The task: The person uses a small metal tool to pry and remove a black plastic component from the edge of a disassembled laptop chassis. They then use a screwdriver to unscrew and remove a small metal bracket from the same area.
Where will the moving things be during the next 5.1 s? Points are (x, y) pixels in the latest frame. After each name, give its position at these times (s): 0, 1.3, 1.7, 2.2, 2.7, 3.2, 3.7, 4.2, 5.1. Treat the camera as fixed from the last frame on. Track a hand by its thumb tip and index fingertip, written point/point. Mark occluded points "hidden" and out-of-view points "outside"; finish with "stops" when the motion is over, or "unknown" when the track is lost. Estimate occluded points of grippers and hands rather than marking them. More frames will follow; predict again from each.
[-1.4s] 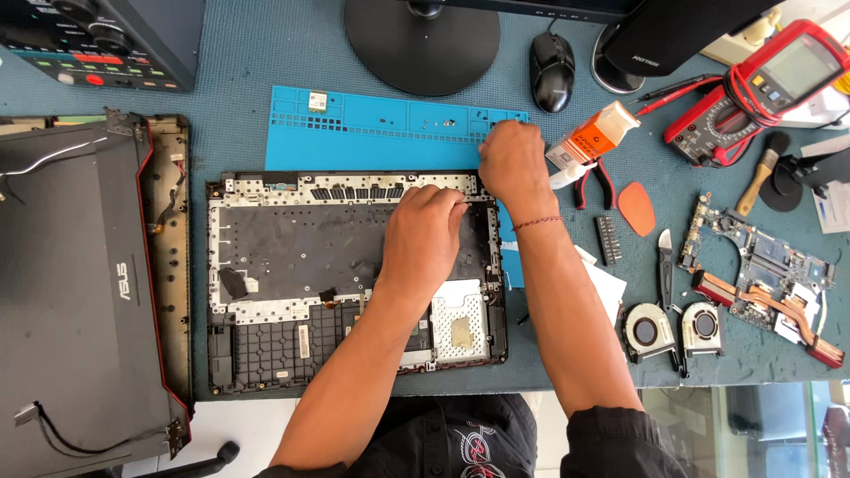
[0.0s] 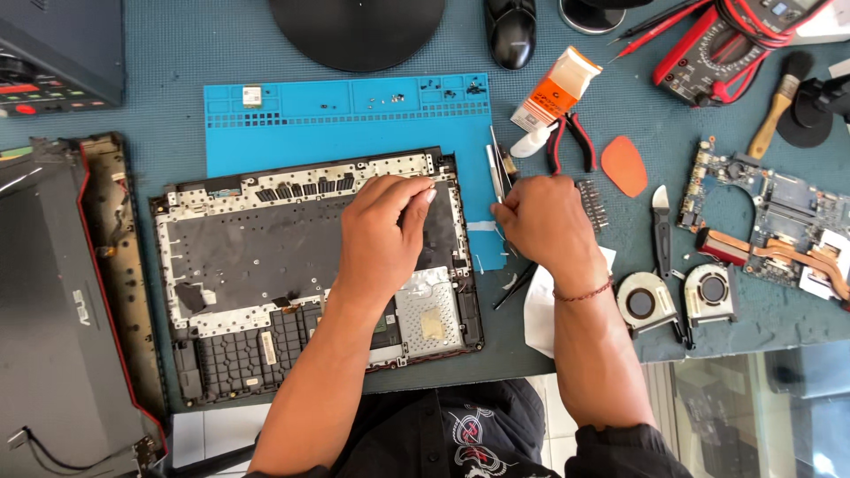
silver craft knife: (497, 186) (501, 229) (501, 228) (551, 189) (513, 185) (504, 232) (507, 233) (499, 237) (501, 222)
right hand: (498, 209)/(505, 210) (455, 208)/(464, 205) (454, 206)/(461, 206) (491, 192)/(493, 189) (467, 212)/(487, 232) (454, 199)/(462, 194) (457, 196)/(463, 197) (456, 196)/(463, 200) (467, 186)/(468, 185)

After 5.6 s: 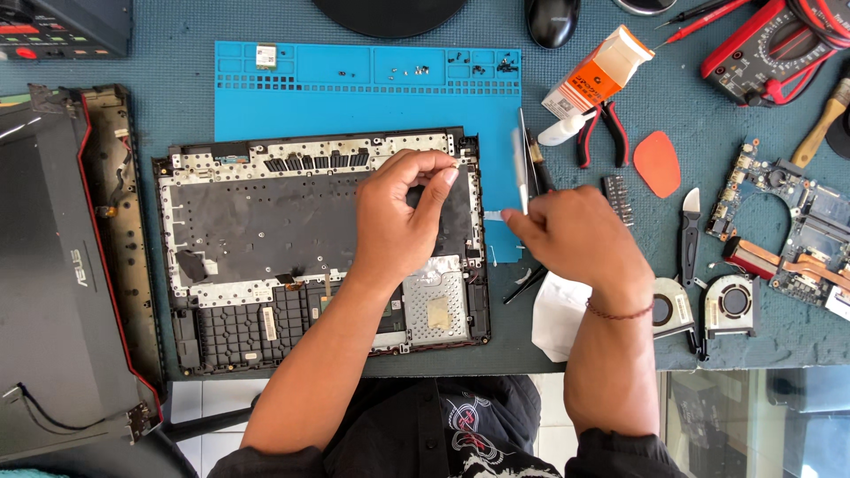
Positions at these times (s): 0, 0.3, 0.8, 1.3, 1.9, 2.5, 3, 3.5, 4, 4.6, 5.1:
silver craft knife: (521, 175) (513, 150) stops
left hand: (449, 167)/(453, 165) (459, 176)/(464, 171) (458, 181)/(469, 177) (451, 180)/(458, 181) (445, 178)/(454, 180) (444, 174)/(455, 178) (450, 172)/(460, 178) (457, 170)/(464, 174) (453, 179)/(457, 189) (448, 181)/(452, 188) (459, 184)/(461, 189)
right hand: (510, 213)/(554, 243) (498, 215)/(529, 246) (477, 182)/(476, 180) (465, 177)/(461, 181) (464, 177)/(460, 181) (467, 177)/(462, 181) (470, 174)/(460, 180) (471, 172)/(467, 176) (465, 174)/(458, 174) (515, 166)/(509, 181) (465, 188)/(459, 176)

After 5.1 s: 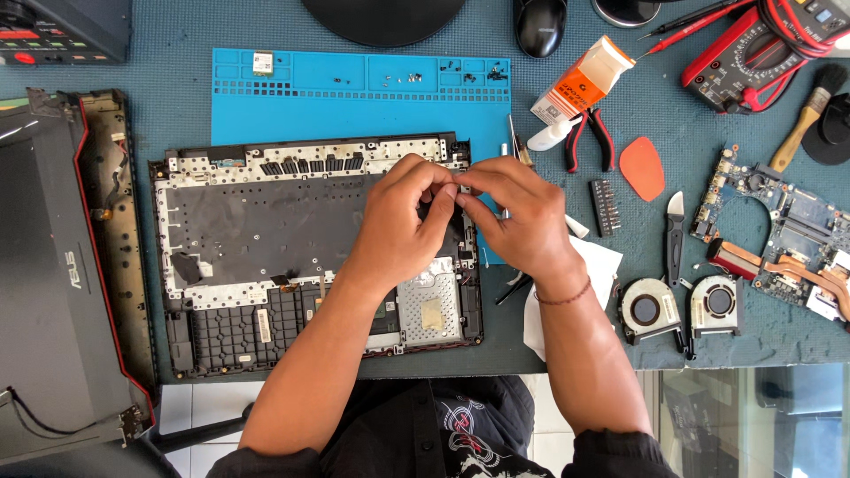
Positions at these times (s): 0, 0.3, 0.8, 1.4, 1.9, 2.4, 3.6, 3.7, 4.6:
silver craft knife: (505, 151) (505, 151) (505, 151) (505, 151) (505, 151) (505, 151) (505, 151) (505, 151) (504, 235)
left hand: (452, 185)/(455, 190) (446, 187)/(451, 191) (443, 185)/(448, 185) (425, 295)/(425, 236) (470, 346)/(484, 343) (498, 378)/(478, 385) (481, 305)/(476, 310) (440, 202)/(432, 197) (443, 150)/(454, 157)
right hand: (458, 189)/(453, 177) (457, 186)/(455, 183) (478, 172)/(475, 169) (462, 148)/(457, 146) (465, 151)/(462, 147) (465, 151)/(459, 153) (457, 155)/(452, 152) (458, 155)/(455, 152) (510, 186)/(497, 163)

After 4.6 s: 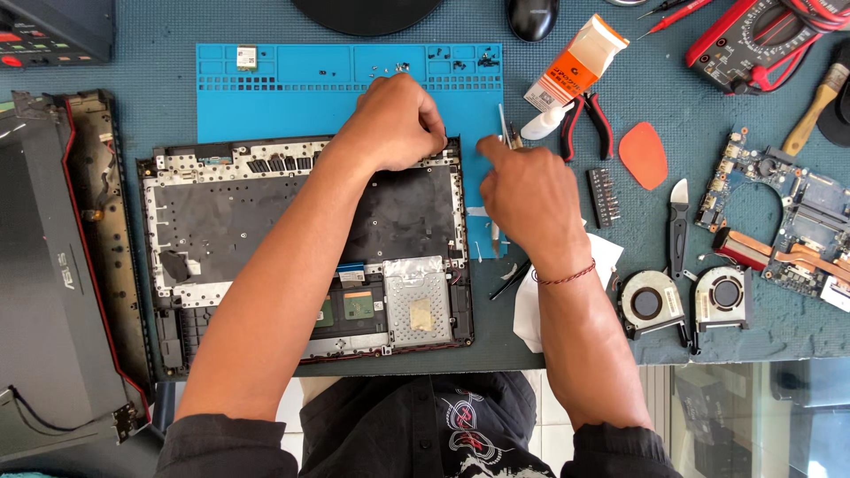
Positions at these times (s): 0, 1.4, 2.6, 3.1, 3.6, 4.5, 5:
silver craft knife: (495, 228) (470, 129) (464, 128) (469, 129) (472, 127) (481, 124) (487, 142)
right hand: (502, 177)/(488, 153) (455, 132)/(459, 131) (453, 130)/(463, 142) (458, 129)/(462, 124) (459, 129)/(464, 126) (460, 132)/(467, 132) (482, 172)/(505, 185)

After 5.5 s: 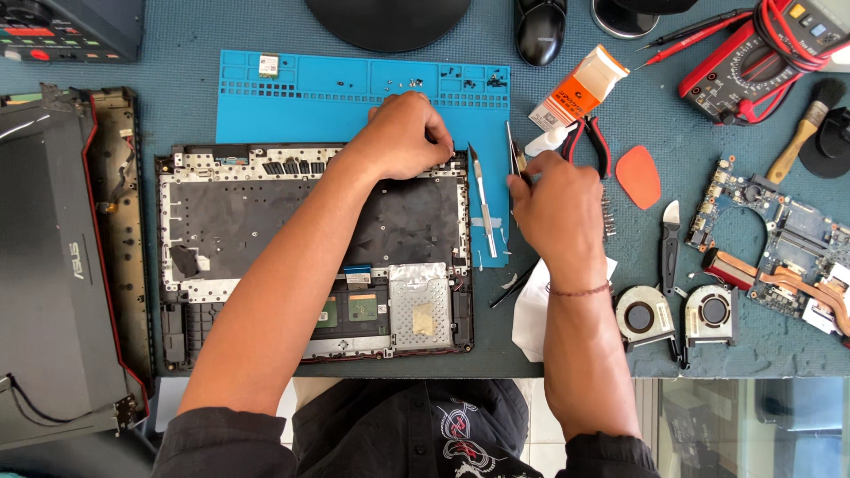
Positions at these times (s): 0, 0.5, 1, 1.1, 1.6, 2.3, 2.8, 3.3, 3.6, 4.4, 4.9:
flat metal tweezers: (519, 159) (519, 163) (486, 147) (477, 146) (508, 146) (514, 118) (508, 132) (500, 135) (494, 139) (483, 138) (488, 129)
left hand: (446, 153)/(452, 153) (442, 154)/(451, 155) (440, 147)/(449, 161) (436, 148)/(447, 159) (503, 154)/(485, 138) (463, 142)/(458, 131) (447, 151)/(450, 157) (444, 150)/(444, 163) (445, 150)/(444, 163) (442, 153)/(452, 156) (441, 152)/(451, 158)
right hand: (513, 178)/(530, 175) (510, 189)/(531, 192) (496, 166)/(498, 184) (495, 162)/(493, 181) (522, 160)/(514, 173) (514, 136)/(515, 117) (480, 144)/(491, 145) (473, 145)/(481, 140) (468, 149)/(475, 149) (464, 146)/(466, 151) (468, 142)/(475, 139)

